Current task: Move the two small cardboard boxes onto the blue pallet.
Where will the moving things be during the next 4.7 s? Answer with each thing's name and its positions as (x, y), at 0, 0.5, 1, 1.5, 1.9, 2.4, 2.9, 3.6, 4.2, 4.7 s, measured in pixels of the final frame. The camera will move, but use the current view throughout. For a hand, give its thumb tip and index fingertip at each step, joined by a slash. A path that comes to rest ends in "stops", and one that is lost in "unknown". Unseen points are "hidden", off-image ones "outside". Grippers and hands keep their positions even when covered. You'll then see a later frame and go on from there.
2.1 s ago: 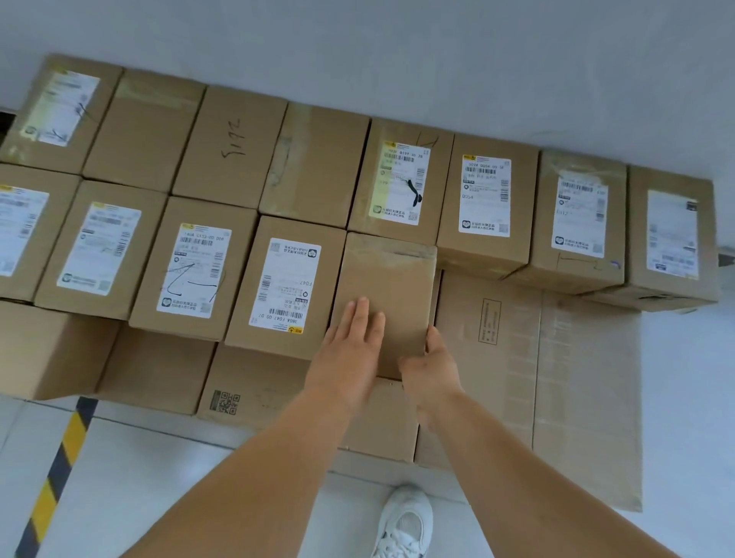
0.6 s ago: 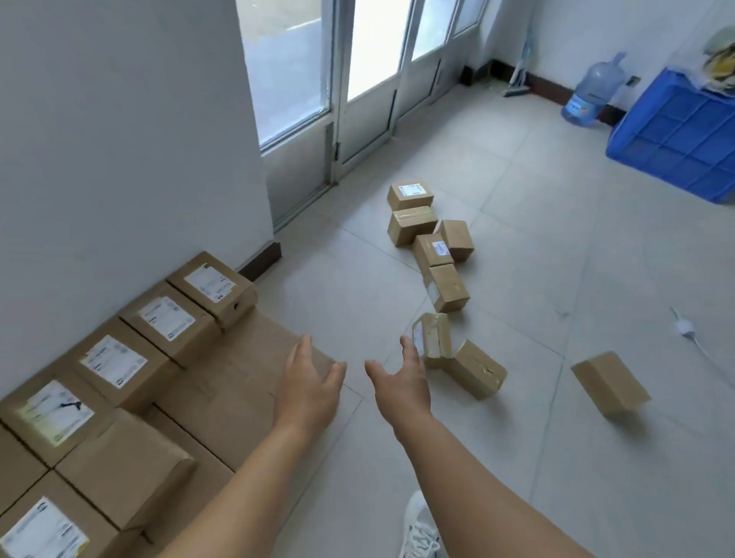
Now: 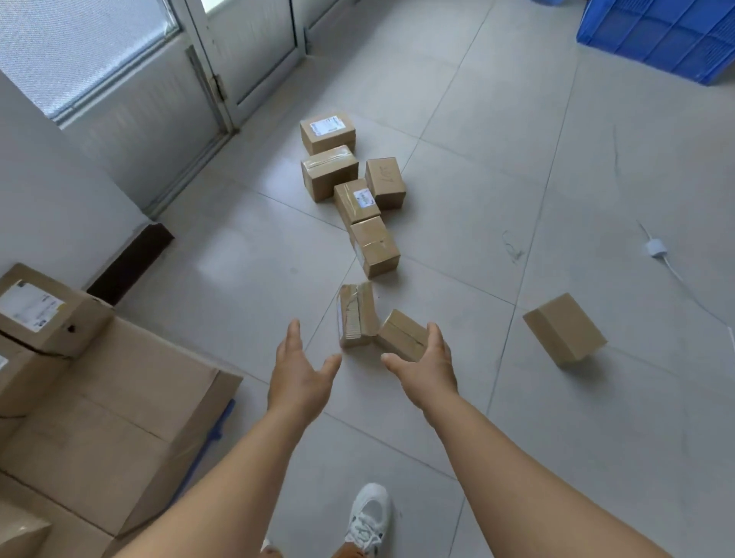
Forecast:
small taped cardboard box with shipping label: (357, 314) (357, 314) (357, 314) (354, 313) (335, 297) (297, 216) (144, 241) hidden hidden outside
small plain cardboard box with taped edge: (403, 335) (403, 335) (403, 335) (408, 336) (406, 299) (391, 209) (305, 171) outside hidden outside
left hand: (337, 349)/(292, 315) (376, 303)/(341, 280) (379, 314)/(354, 297) (376, 323)/(341, 297) (359, 305)/(320, 280) (335, 226)/(269, 191) (224, 235)/(31, 213) unknown
right hand: (384, 352)/(430, 320) (403, 317)/(439, 291) (395, 345)/(403, 310) (399, 349)/(402, 308) (394, 310)/(407, 267) (376, 221)/(401, 155) (285, 193)/(303, 70) unknown

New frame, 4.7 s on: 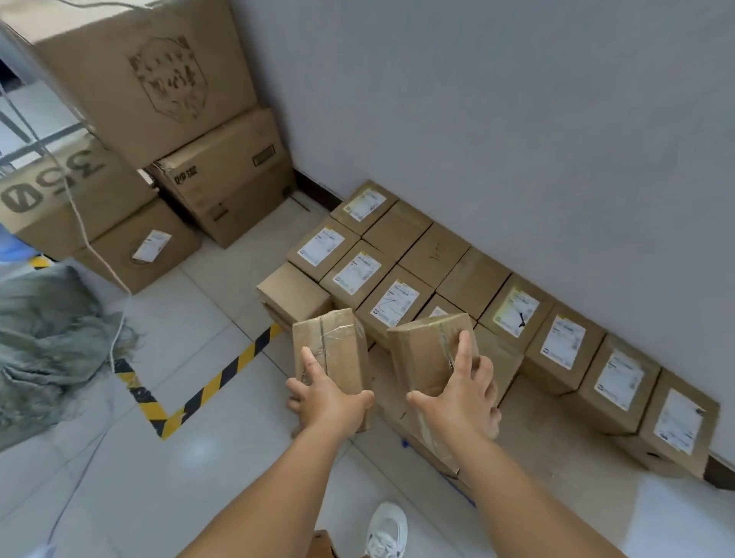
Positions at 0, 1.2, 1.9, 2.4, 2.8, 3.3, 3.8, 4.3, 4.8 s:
small taped cardboard box with shipping label: (331, 362) (343, 340) (352, 340) (345, 344) (346, 339) (339, 331) stops
small plain cardboard box with taped edge: (438, 374) (397, 385) (398, 388) (394, 378) (394, 379) (384, 371) (390, 369) (407, 371) (407, 371)
left hand: (367, 392)/(298, 346) (352, 365)/(325, 334) (338, 341)/(363, 318) (333, 345)/(366, 327) (346, 322)/(354, 318) (331, 350)/(364, 338) (358, 373)/(378, 350) (402, 369)/(399, 338) (510, 366)/(501, 320)
right hand: (411, 387)/(471, 328) (404, 392)/(432, 385) (415, 389)/(450, 393) (405, 398)/(440, 392) (404, 404)/(439, 392) (383, 407)/(424, 385) (389, 404)/(422, 381) (421, 387)/(455, 366) (556, 404)/(613, 393)

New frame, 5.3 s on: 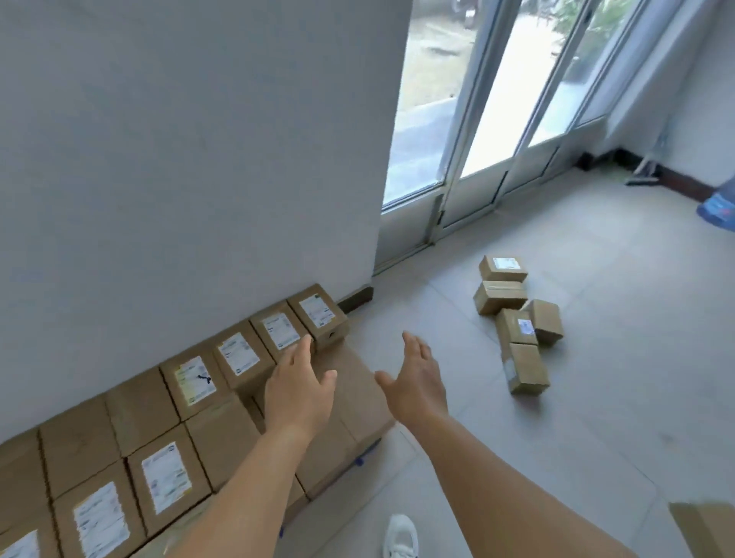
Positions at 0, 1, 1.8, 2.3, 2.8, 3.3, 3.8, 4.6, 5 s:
small cardboard box with blue-and-white barcode label: (517, 328) (517, 328) (517, 328) (517, 328) (521, 331) (519, 329) (535, 315) (505, 258) (475, 274)
small cardboard box marked 2617: (546, 321) (546, 321) (546, 321) (546, 321) (548, 320) (546, 329) (563, 317) (537, 256) (500, 262)
left hand: (331, 364)/(303, 329) (611, 310)/(589, 280) (589, 277)/(562, 262) (553, 314)/(529, 300) (535, 337)/(509, 318) (528, 329)/(503, 319) (538, 312)/(521, 305) (508, 256)/(491, 250) (482, 273)/(460, 271)
right hand: (380, 367)/(410, 327) (665, 328)/(699, 315) (623, 278)/(644, 272) (571, 305)/(581, 299) (539, 322)/(557, 309) (545, 327)/(560, 316) (560, 309)/(574, 306) (540, 250)/(552, 243) (508, 257)/(511, 245)

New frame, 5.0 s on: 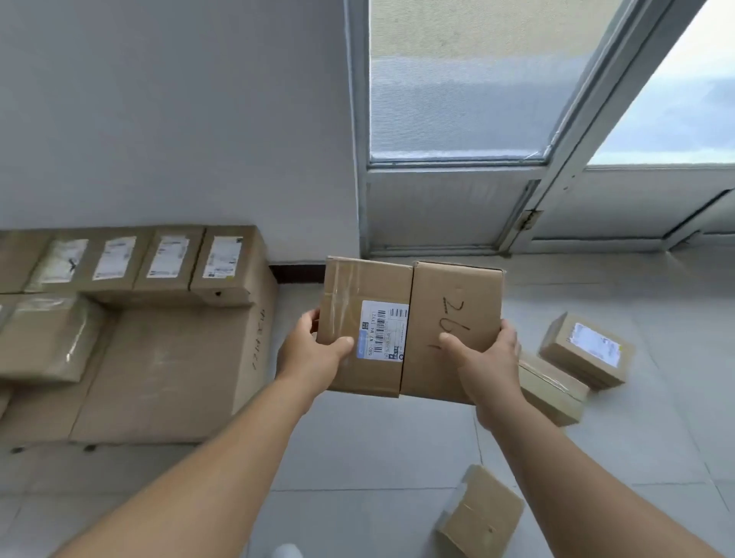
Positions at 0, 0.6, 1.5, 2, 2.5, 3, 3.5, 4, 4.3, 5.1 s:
small cardboard box with blue-and-white barcode label: (365, 327) (56, 431) outside (21, 427) (9, 431) outside outside outside outside hidden
small cardboard box marked 2617: (451, 333) (187, 376) (82, 405) (120, 375) (122, 376) (127, 381) (120, 403) (116, 407) stops
left hand: (347, 334)/(323, 305) (30, 456)/(14, 438) outside (41, 450)/(9, 457) (63, 451)/(9, 428) (31, 426)/outside (23, 423)/outside (38, 412)/outside (69, 392)/(44, 373) (341, 446)/(335, 394)
right hand: (444, 333)/(494, 312) (141, 395)/(187, 349) (22, 421)/(74, 373) (67, 415)/(110, 351) (64, 416)/(96, 355) (88, 418)/(94, 361) (98, 432)/(78, 377) (71, 425)/(88, 361) (92, 391)/(135, 349) (363, 478)/(421, 477)

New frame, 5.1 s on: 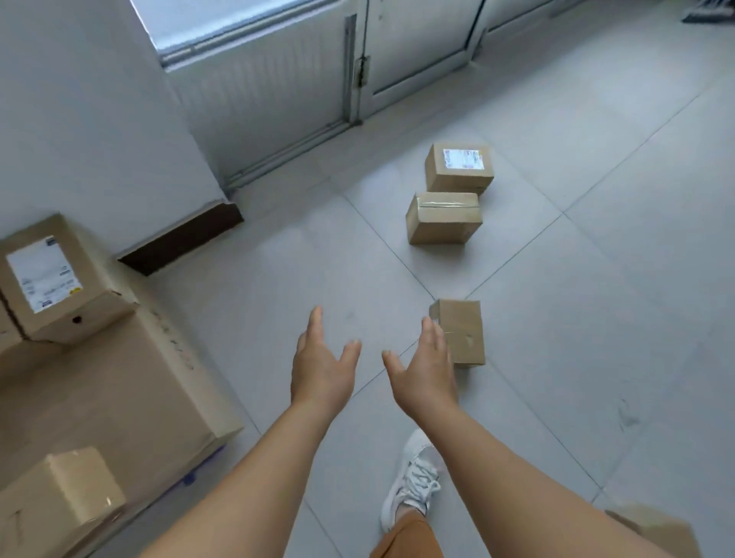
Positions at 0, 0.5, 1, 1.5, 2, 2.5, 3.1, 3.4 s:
small plain cardboard box with clear tape seam: (443, 217) (443, 217) (443, 217) (443, 217) (442, 212) (408, 200) (405, 198) (407, 186)
small labeled cardboard box marked 0236: (459, 167) (459, 167) (459, 167) (459, 167) (461, 166) (466, 183) (443, 180) (447, 166)
left hand: (353, 335)/(315, 301) (470, 213)/(428, 179) (451, 152)/(419, 132) (450, 193)/(436, 159) (445, 215)/(432, 177) (406, 194)/(392, 197) (401, 191)/(393, 190) (406, 177)/(393, 181)
right hand: (388, 346)/(429, 312) (520, 226)/(556, 202) (498, 142)/(523, 129) (480, 162)/(487, 135) (464, 180)/(454, 140) (454, 184)/(475, 155) (444, 167)/(458, 158) (451, 156)/(458, 156)

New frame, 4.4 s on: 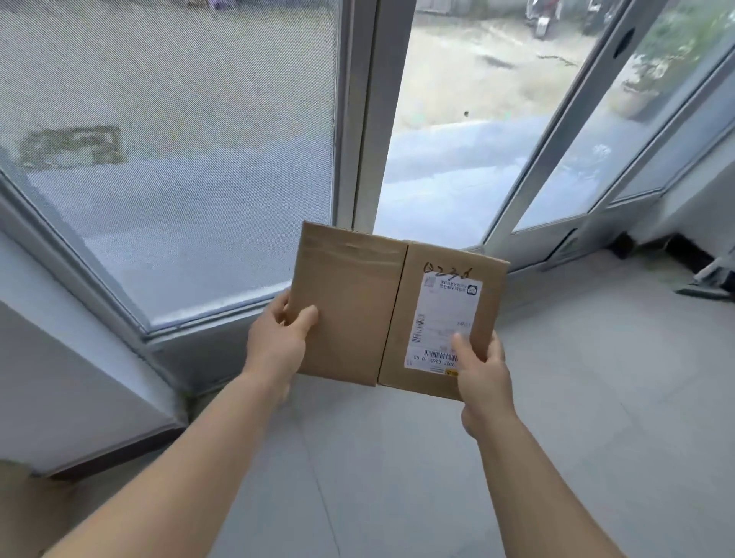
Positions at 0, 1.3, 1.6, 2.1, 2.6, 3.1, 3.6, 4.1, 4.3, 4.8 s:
small plain cardboard box with clear tape seam: (347, 304) hidden hidden hidden outside outside outside outside outside outside
small labeled cardboard box marked 0236: (443, 322) hidden hidden hidden outside outside outside outside outside outside

